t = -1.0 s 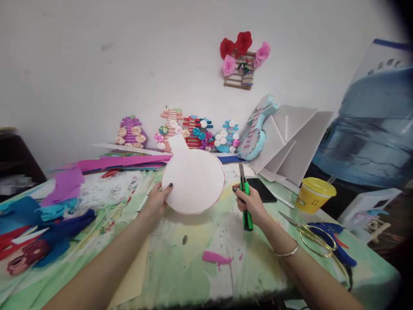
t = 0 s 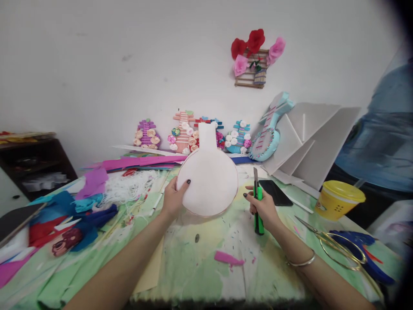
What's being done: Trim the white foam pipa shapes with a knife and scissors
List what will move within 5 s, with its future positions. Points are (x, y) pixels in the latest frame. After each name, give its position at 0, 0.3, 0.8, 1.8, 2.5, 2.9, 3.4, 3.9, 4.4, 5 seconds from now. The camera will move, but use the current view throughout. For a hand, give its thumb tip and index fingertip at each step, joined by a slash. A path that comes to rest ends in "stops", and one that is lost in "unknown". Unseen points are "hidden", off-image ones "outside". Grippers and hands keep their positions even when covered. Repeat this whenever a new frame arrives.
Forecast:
white foam pipa shape: (208, 179) (209, 185) (210, 183) (211, 187) (210, 187) (209, 187) (209, 188) (210, 188) (209, 181) (212, 187)
green utility knife: (258, 201) (257, 202) (253, 203) (238, 212) (238, 213) (238, 212) (238, 212) (238, 209) (244, 205) (239, 211)
left hand: (189, 181)/(187, 173) (190, 183)/(189, 180) (232, 225)/(226, 193) (220, 212)/(229, 197) (220, 211)/(227, 199) (217, 209)/(223, 200) (220, 211)/(224, 202) (223, 212)/(226, 203) (213, 205)/(219, 192) (221, 214)/(228, 202)
right hand: (245, 193)/(247, 188) (246, 194)/(245, 190) (243, 195)/(244, 193) (232, 213)/(235, 215) (232, 212)/(233, 214) (232, 212)/(235, 216) (232, 211)/(235, 216) (232, 209)/(234, 213) (237, 203)/(238, 208) (234, 211)/(230, 207)

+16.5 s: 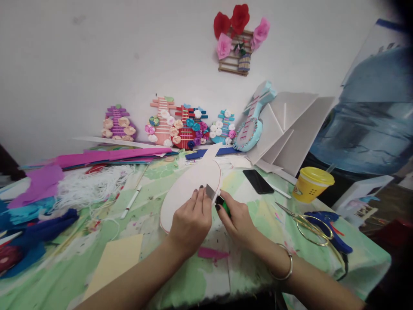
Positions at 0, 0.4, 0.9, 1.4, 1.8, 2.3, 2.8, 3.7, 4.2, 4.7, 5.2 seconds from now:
left hand: (206, 203)/(208, 197) (207, 204)/(210, 198) (208, 204)/(211, 197) (204, 199)/(209, 190) (209, 204)/(211, 195) (204, 199)/(209, 190) (210, 206)/(209, 190) (212, 203)/(212, 197) (210, 202)/(210, 195) (208, 203)/(210, 193) (207, 202)/(210, 187)

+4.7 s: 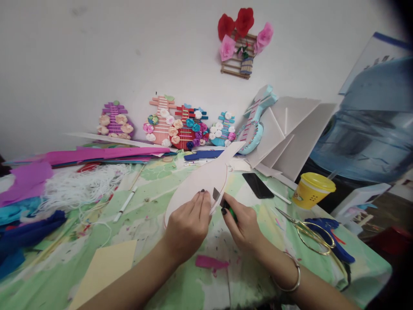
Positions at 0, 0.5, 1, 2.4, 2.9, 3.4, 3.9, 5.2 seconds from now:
white foam pipa shape: (198, 185) (199, 186) (199, 184) (202, 185) (203, 184) (203, 185) (204, 181) (209, 171)
green utility knife: (230, 210) (227, 213) (227, 214) (228, 213) (231, 211) (231, 212) (239, 200) (252, 201)
left hand: (209, 209)/(211, 197) (208, 207)/(212, 192) (209, 208)/(213, 197) (213, 212)/(215, 200) (214, 211)/(215, 200) (215, 213)/(215, 204) (213, 214)/(215, 198) (170, 170)/(169, 168)
right hand: (227, 212)/(220, 194) (224, 216)/(217, 195) (223, 217)/(217, 199) (224, 215)/(218, 197) (226, 212)/(220, 195) (226, 213)/(219, 197) (234, 202)/(228, 191) (241, 188)/(244, 188)

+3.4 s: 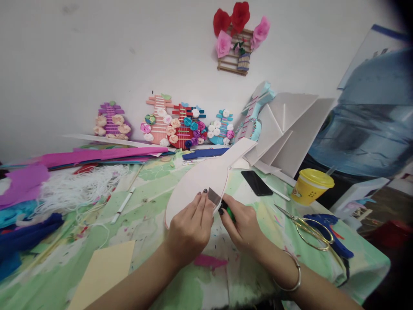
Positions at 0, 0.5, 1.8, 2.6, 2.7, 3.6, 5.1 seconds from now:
white foam pipa shape: (199, 183) (200, 180) (206, 169) (187, 164) (191, 163) (186, 158) (201, 174)
green utility knife: (228, 210) (237, 198) (250, 198) (251, 200) (248, 200) (179, 197) (212, 205)
left hand: (212, 212)/(212, 203) (210, 213)/(212, 196) (166, 169)/(166, 167) (169, 174)/(167, 171) (174, 179)/(173, 177) (185, 196)/(177, 169) (190, 201)/(193, 195)
right hand: (223, 212)/(216, 196) (231, 200)/(226, 190) (239, 186)/(242, 186) (240, 184)/(238, 181) (237, 186)/(235, 184) (172, 198)/(176, 198) (198, 204)/(198, 188)

